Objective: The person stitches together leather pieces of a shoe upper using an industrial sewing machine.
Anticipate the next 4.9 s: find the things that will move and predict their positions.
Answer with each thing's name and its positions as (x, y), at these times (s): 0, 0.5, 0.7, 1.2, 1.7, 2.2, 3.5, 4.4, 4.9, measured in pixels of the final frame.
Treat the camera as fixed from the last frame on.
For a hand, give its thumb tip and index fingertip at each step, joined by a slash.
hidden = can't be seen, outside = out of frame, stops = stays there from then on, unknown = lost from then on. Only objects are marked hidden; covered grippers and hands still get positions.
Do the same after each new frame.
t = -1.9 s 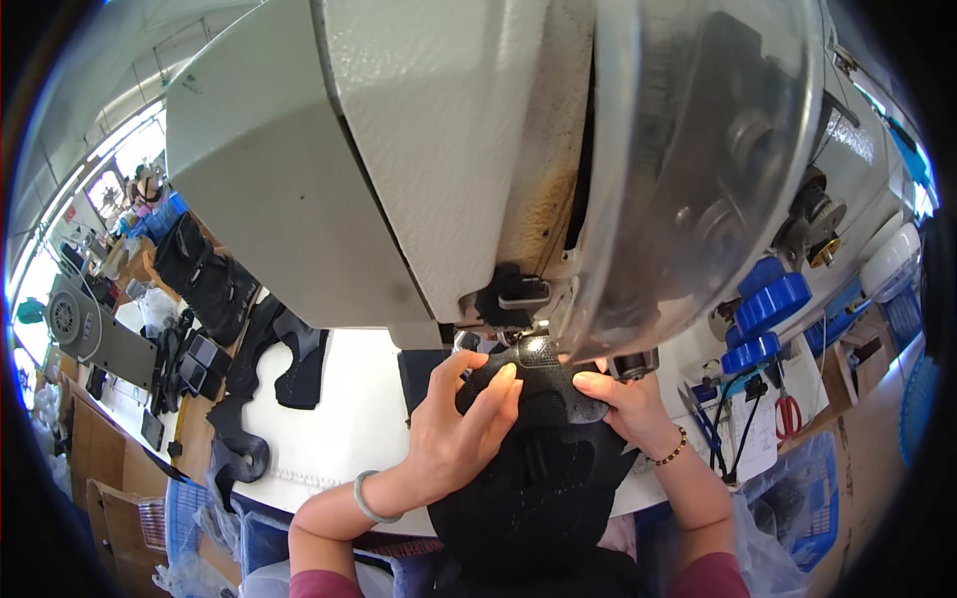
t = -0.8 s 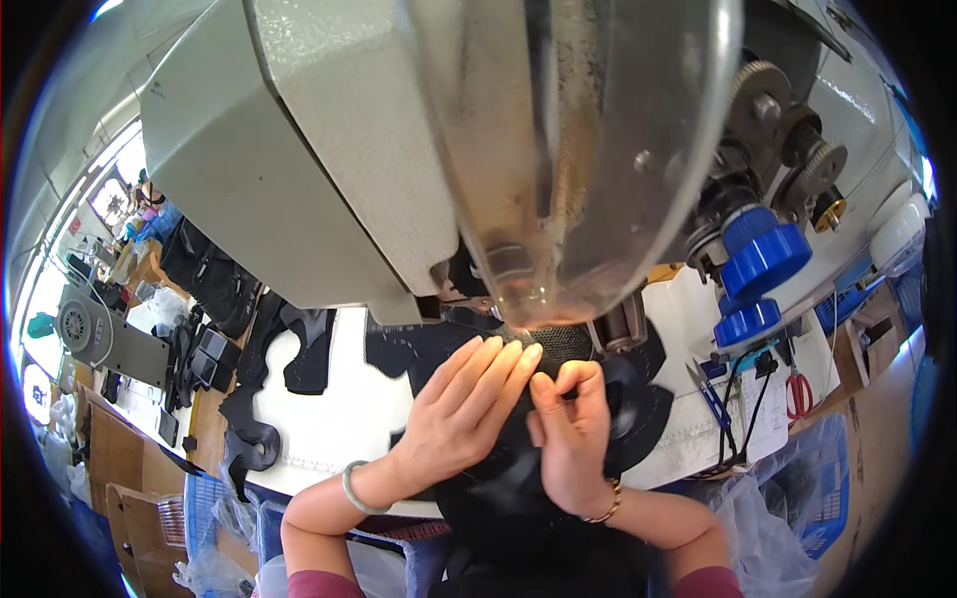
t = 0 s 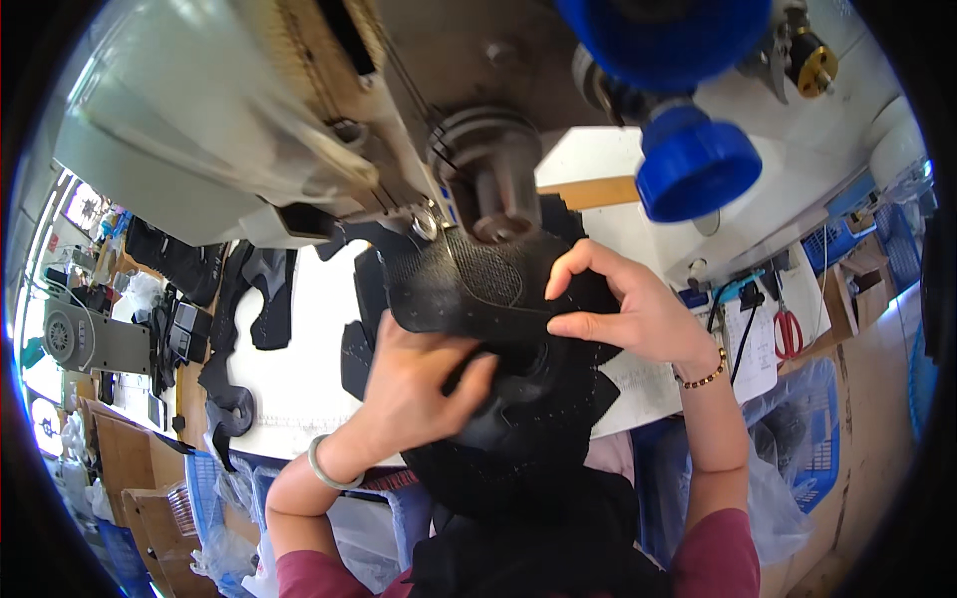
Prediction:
black leather and mesh shoe upper: (476, 289) (483, 283) (486, 280) (483, 309) (487, 322) (477, 317) (467, 310) (455, 301) (461, 301)
left hand: (472, 357)/(474, 338) (540, 375)/(536, 366) (540, 370)/(535, 361) (443, 337)/(418, 354) (416, 315)/(420, 352) (399, 286)/(407, 326) (434, 338)/(445, 292) (407, 305)/(423, 272) (408, 302)/(418, 265)
right hand: (555, 336)/(560, 299) (557, 347)/(553, 316) (557, 336)/(543, 271) (556, 343)/(535, 313) (557, 350)/(545, 317) (544, 339)/(524, 280) (458, 317)/(455, 305) (458, 279)/(461, 301) (443, 324)/(449, 360)

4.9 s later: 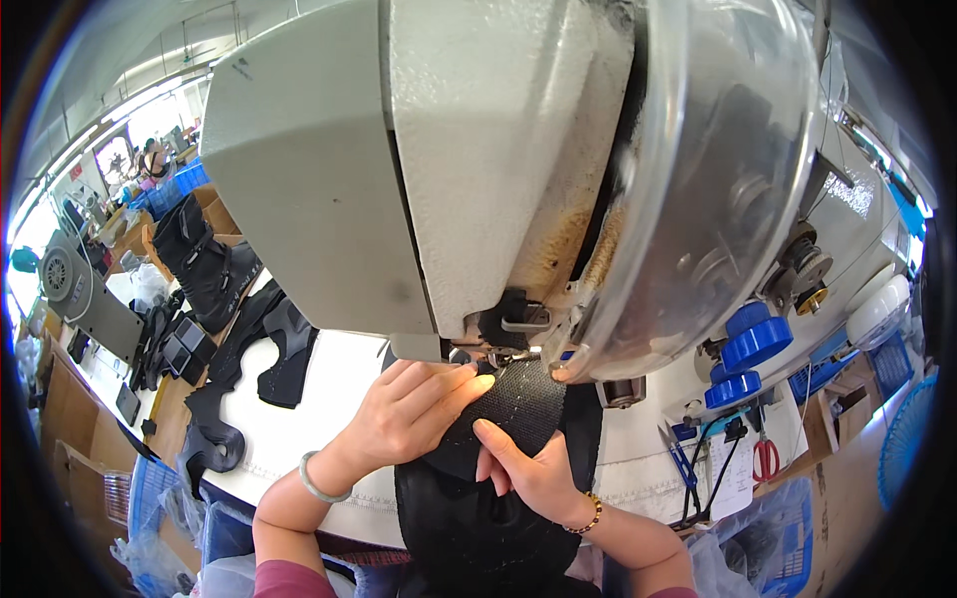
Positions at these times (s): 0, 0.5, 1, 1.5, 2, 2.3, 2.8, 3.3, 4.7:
black leather and mesh shoe upper: (505, 411) (511, 410) (520, 413) (502, 414) (502, 423) (514, 420) (498, 418) (480, 418) (527, 436)
left hand: (455, 403)/(479, 376) (463, 418)/(483, 377) (464, 421)/(483, 378) (451, 410)/(475, 382) (444, 432)/(479, 388) (461, 431)/(485, 384) (444, 414)/(479, 383) (450, 403)/(480, 384) (483, 415)/(494, 380)
right hand: (485, 428)/(481, 458) (512, 416)/(505, 455) (522, 409)/(516, 442) (537, 403)/(529, 437) (476, 452)/(462, 475) (505, 442)/(490, 463) (521, 422)/(507, 465) (461, 442)/(441, 453) (533, 402)/(511, 404)

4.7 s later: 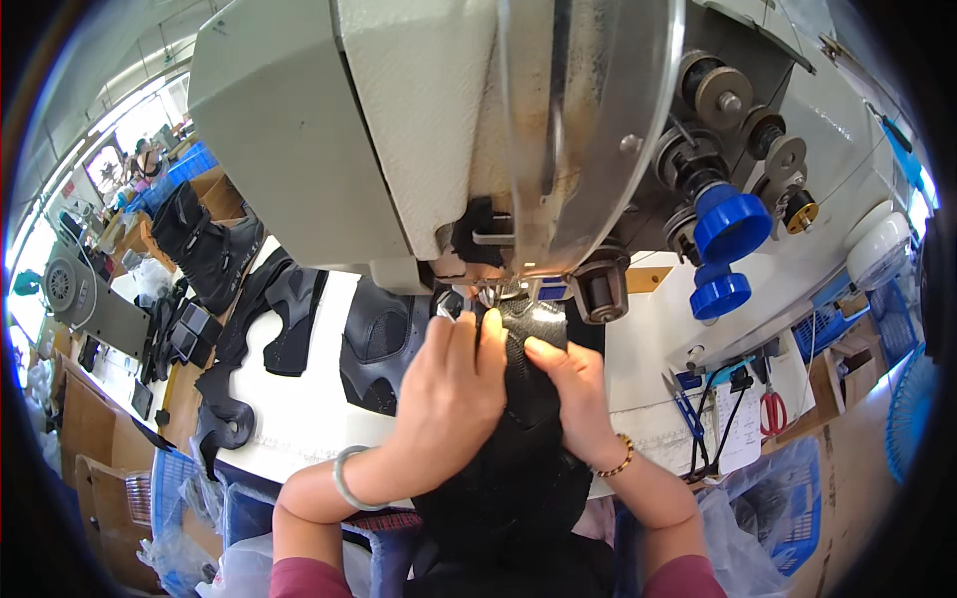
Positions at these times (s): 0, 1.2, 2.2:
black leather and mesh shoe upper: (526, 381) (529, 388) (520, 359)
left hand: (481, 362)/(489, 324) (460, 398)/(486, 385) (462, 352)/(490, 334)
right hand: (531, 346)/(509, 350) (572, 377)/(604, 397) (574, 332)/(570, 317)

